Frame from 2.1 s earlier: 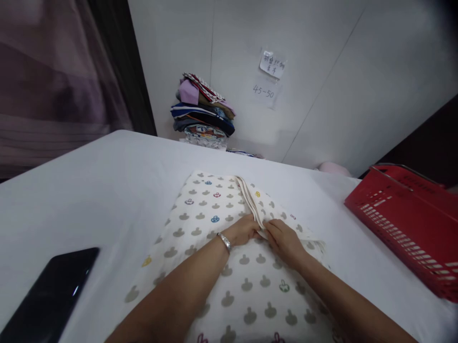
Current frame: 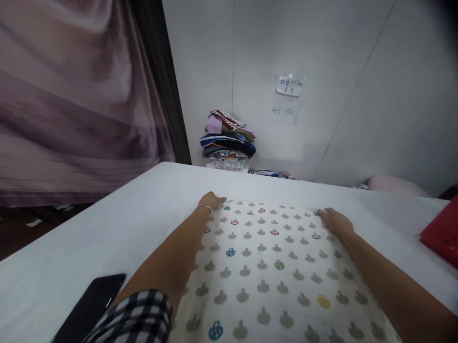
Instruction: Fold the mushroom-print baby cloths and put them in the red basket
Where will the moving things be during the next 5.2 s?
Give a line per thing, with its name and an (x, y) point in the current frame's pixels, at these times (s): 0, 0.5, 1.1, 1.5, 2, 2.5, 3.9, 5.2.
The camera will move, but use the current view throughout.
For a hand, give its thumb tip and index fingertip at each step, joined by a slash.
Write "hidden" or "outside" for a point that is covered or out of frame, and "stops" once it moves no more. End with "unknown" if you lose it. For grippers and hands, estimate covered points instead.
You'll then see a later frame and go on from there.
white mushroom-print baby cloth: (272, 267) (270, 264) (265, 260) (264, 260) (266, 260) (266, 259) stops
left hand: (225, 198)/(216, 198) (222, 195)/(214, 191) (226, 205)/(223, 195) (226, 205)/(225, 196) (227, 203)/(223, 193) (228, 203)/(225, 194) (227, 201)/(222, 193) (221, 212)/(215, 202)
right hand: (320, 210)/(323, 212) (320, 208)/(324, 215) (322, 206)/(327, 211) (298, 215)/(303, 206) (325, 221)/(324, 213) (343, 239)/(343, 240) (344, 235)/(345, 228) (342, 226)/(342, 229)

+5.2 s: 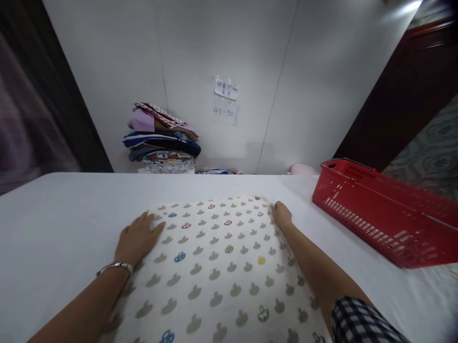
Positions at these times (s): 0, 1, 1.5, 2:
white mushroom-print baby cloth: (216, 252) (214, 261) stops
left hand: (161, 223)/(153, 215) (159, 220)/(150, 213) (159, 296)/(160, 264) outside/(123, 328)
right hand: (273, 205)/(274, 208) (267, 224)/(269, 214) (279, 268)/(278, 251) (306, 255)/(301, 254)

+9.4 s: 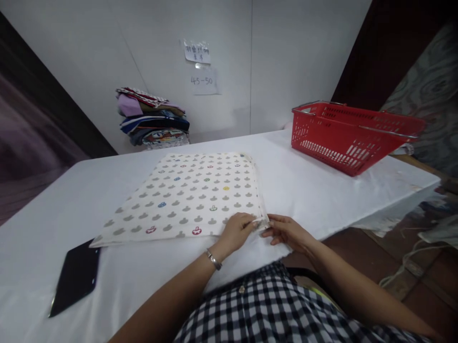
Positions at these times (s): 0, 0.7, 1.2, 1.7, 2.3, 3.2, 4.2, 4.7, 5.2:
left hand: (257, 223)/(259, 228) (263, 235)/(265, 229) stops
right hand: (267, 224)/(261, 218) (267, 228)/(267, 212) (266, 194)/(264, 193) (255, 187)/(258, 190) (257, 187)/(259, 189) (257, 184)/(260, 185) (256, 186)/(259, 185) (255, 187)/(257, 185) (257, 185)/(259, 181)

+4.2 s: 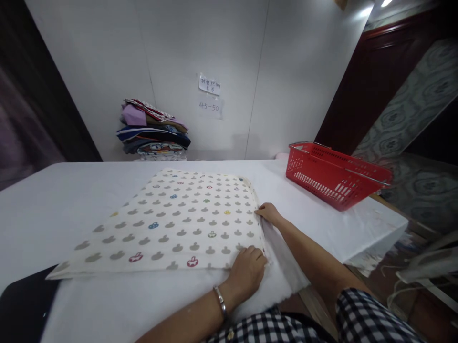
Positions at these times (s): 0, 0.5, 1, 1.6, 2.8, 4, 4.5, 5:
white mushroom-print baby cloth: (192, 203) (193, 203) (193, 204) (193, 205) (197, 207) (197, 207) (198, 211) (198, 207)
right hand: (256, 212)/(258, 212) (255, 213)/(257, 211) (257, 211)/(259, 207) (256, 214)/(260, 199) (258, 205)/(258, 191) (252, 186)/(251, 179) (250, 180)/(252, 176) (248, 185)/(251, 179)

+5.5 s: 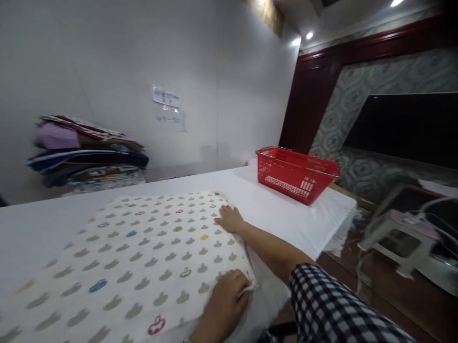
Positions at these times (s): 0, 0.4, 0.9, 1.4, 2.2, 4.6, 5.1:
white mushroom-print baby cloth: (156, 234) (160, 233) (166, 235) (167, 239) (161, 242) (164, 262) (166, 253)
left hand: (246, 294)/(249, 293) (249, 292)/(253, 294) (250, 295)/(254, 295) (240, 299)/(245, 295) (247, 299)/(249, 294) outside outside
right hand: (216, 218)/(219, 209) (218, 235)/(221, 222) (232, 266)/(229, 255) (241, 270)/(231, 257) (245, 242)/(239, 234) unknown

